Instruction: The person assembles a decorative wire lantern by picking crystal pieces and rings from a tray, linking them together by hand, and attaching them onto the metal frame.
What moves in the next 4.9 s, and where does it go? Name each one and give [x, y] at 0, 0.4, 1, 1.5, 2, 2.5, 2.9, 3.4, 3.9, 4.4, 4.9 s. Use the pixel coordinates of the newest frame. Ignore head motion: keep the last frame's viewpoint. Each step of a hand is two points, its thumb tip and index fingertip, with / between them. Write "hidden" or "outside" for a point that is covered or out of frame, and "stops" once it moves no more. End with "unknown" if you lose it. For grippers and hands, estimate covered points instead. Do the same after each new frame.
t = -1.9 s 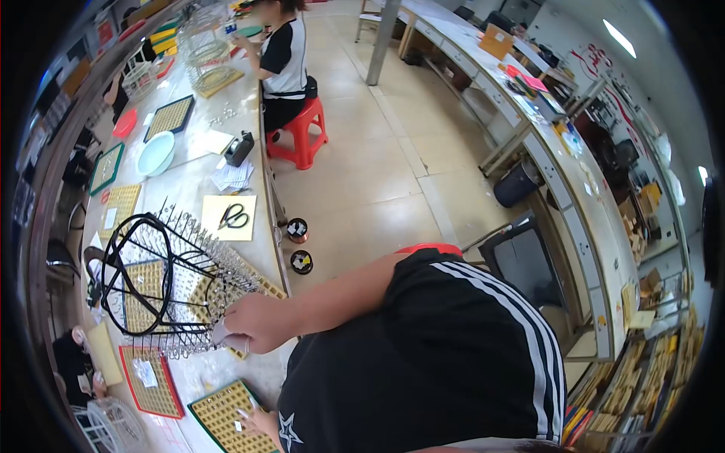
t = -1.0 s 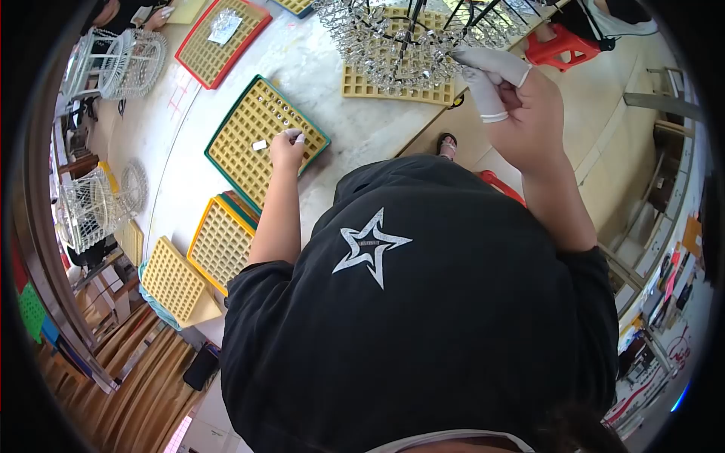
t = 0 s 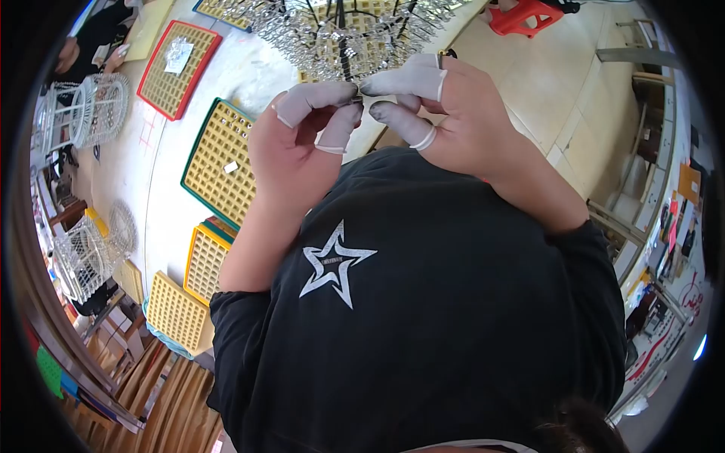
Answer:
small silver ring piece: [358, 99] [374, 102] [378, 111] [380, 116] [380, 110] [380, 101] [368, 75] [366, 76] [362, 80] [370, 80] [362, 74]
left hand: [349, 112]/[347, 93] [364, 117]/[363, 92] [361, 112]/[364, 96] [313, 104]/[318, 101] [371, 127]/[368, 100] [371, 114]/[366, 95] [363, 89]/[356, 76] [360, 85]/[351, 76] [356, 93]/[347, 78] [347, 90]/[357, 77] [354, 88]/[347, 71]
right hand: [384, 117]/[371, 91] [389, 115]/[383, 95] [393, 118]/[388, 102] [395, 119]/[393, 105] [394, 121]/[392, 103] [392, 112]/[388, 92] [399, 92]/[389, 70] [397, 97]/[386, 82] [384, 78]/[377, 61] [398, 90]/[385, 79] [404, 94]/[388, 80]

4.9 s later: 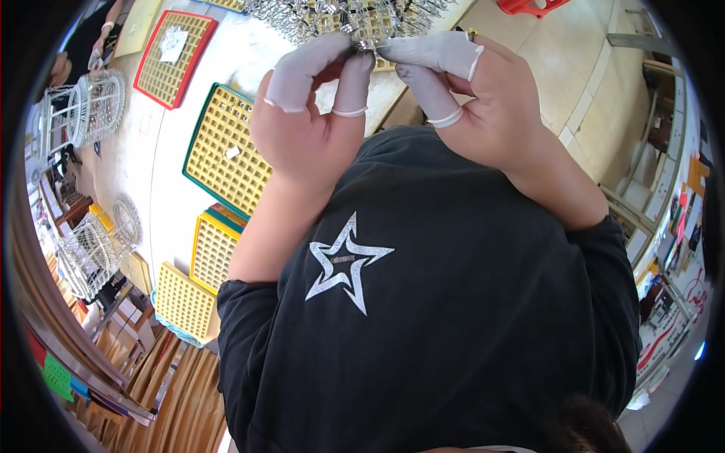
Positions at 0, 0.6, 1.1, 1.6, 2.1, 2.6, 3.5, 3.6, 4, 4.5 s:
small silver ring piece: hidden hidden hidden hidden [315, 95] [402, 96] [402, 97] [400, 101] [402, 95] [385, 59]
left hand: [356, 61]/[347, 41] [352, 55]/[351, 24] [263, 81]/[267, 73] [255, 125]/[251, 122] [296, 99]/[298, 72] [380, 106]/[380, 74] [377, 120]/[366, 71] [386, 115]/[390, 88] [392, 115]/[389, 86] [376, 74]/[370, 57]
right hand: [414, 67]/[396, 51] [426, 67]/[403, 48] [431, 60]/[413, 45] [430, 60]/[411, 41] [412, 82]/[393, 66] [418, 108]/[408, 89] [421, 98]/[411, 84] [422, 102]/[412, 89] [420, 104]/[413, 87] [433, 75]/[418, 50]

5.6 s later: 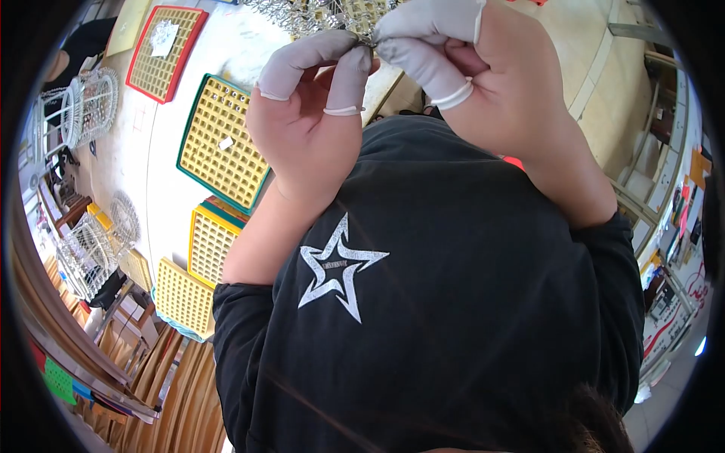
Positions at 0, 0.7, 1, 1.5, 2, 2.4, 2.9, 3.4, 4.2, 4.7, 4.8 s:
small silver ring piece: [367, 42] [373, 43] [361, 38] [382, 48] [390, 42] hidden hidden hidden hidden hidden hidden
left hand: [357, 59]/[344, 41] [348, 60]/[361, 45] [365, 57]/[355, 39] [376, 64]/[364, 41] [353, 46]/[355, 19] [259, 119]/[255, 118] [260, 104]/[256, 104] [247, 94]/[246, 91] [335, 86]/[338, 72] [399, 92]/[404, 80] [396, 93]/[405, 79]
right hand: [401, 41]/[399, 17] [412, 53]/[389, 40] [411, 57]/[391, 42] [424, 65]/[402, 53] [437, 65]/[416, 43] [433, 56]/[416, 34] [430, 59]/[414, 37] [466, 43]/[453, 8] [430, 86]/[422, 69] [460, 69]/[451, 57] [455, 56]/[448, 48]

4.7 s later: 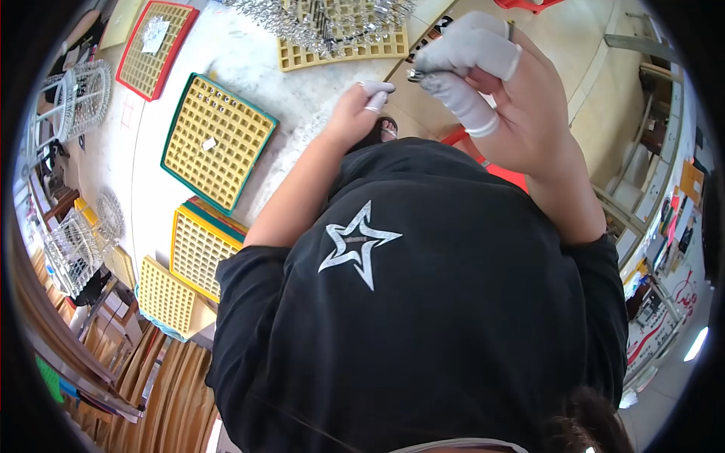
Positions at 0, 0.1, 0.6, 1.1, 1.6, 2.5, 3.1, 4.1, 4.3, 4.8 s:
small silver ring piece: hidden [386, 93] [409, 97] [418, 82] [412, 99] [408, 132] [407, 94] [375, 61] [382, 59] [366, 64]
left hand: [382, 97]/[387, 86] [374, 100]/[384, 86] [398, 116]/[394, 92] [397, 104]/[389, 68] [385, 104]/[391, 78] [306, 121]/[306, 115] [401, 158]/[400, 117] [364, 84]/[354, 66] [365, 80]/[358, 61] [361, 87]/[354, 68]
right hand: [432, 78]/[423, 66] [429, 64]/[421, 55] [428, 96]/[422, 82] [451, 78]/[445, 71] [436, 99]/[435, 79] [431, 131]/[440, 112] [420, 103]/[414, 90] [422, 101]/[413, 74] [419, 106]/[410, 78] [394, 55]/[380, 41]

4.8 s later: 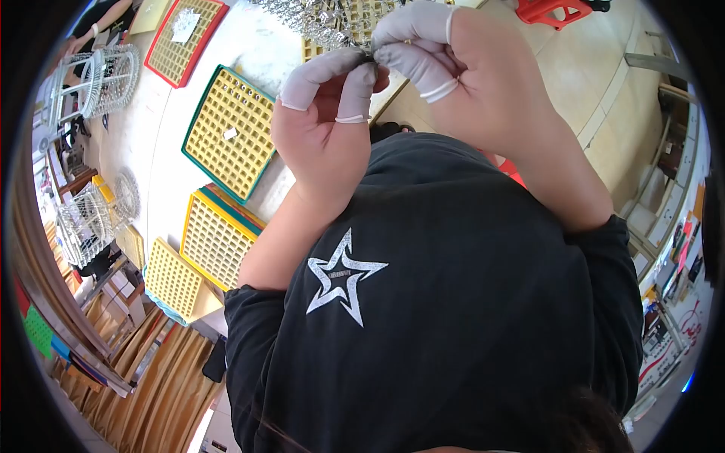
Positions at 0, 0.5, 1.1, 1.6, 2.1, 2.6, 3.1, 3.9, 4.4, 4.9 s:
green-rimmed yellow grid tray: [232, 133] [232, 133] [232, 133] [232, 133] [232, 133] [230, 136] [248, 134] stops
small silver ring piece: [369, 54] [383, 58] [379, 57] [385, 51] hidden hidden hidden hidden hidden hidden
left hand: [366, 76]/[359, 58] [360, 75]/[367, 58] [366, 70]/[365, 49] [355, 48]/[354, 19] [303, 73]/[302, 62] [304, 134]/[295, 127] [288, 114]/[286, 111] [396, 117]/[394, 102] [396, 119]/[396, 99] [400, 114]/[402, 90]
right hand: [393, 47]/[381, 34] [408, 74]/[394, 59] [418, 80]/[400, 63] [426, 82]/[411, 63] [444, 69]/[427, 50] [442, 49]/[424, 33] [455, 47]/[439, 27] [425, 126]/[415, 96] [439, 122]/[435, 103] [448, 126]/[445, 106]

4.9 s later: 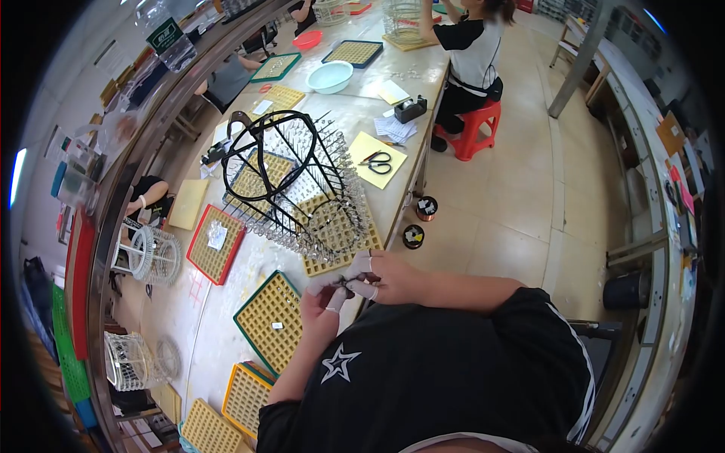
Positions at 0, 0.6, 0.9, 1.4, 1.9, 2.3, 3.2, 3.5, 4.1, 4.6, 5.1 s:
black wire lantern frame with silver pieces: [292, 185] [292, 185] [292, 185] [292, 185] [292, 185] [292, 185] [292, 185] [300, 216] [301, 230] [300, 233] [299, 241]
small silver ring piece: [342, 282] [345, 283] [347, 281] [349, 278] [342, 278] [343, 281] [346, 287] [331, 300] [326, 307] [325, 307] [337, 300]
left hand: [343, 291]/[339, 280] [341, 290]/[338, 280] [343, 289]/[341, 279] [345, 287]/[341, 281] [339, 284]/[335, 279] [328, 286]/[327, 279] [337, 294]/[337, 283] [321, 304]/[325, 293] [315, 307]/[321, 304] [316, 307]/[321, 303] [329, 302]/[332, 296]
right hand: [354, 289]/[351, 281] [355, 290]/[353, 280] [357, 288]/[356, 280] [357, 285]/[356, 279] [356, 279]/[347, 267] [352, 279]/[346, 271] [366, 283]/[359, 276] [341, 261]/[332, 258] [322, 272]/[317, 267] [331, 254]/[327, 250] [332, 263]/[331, 257]

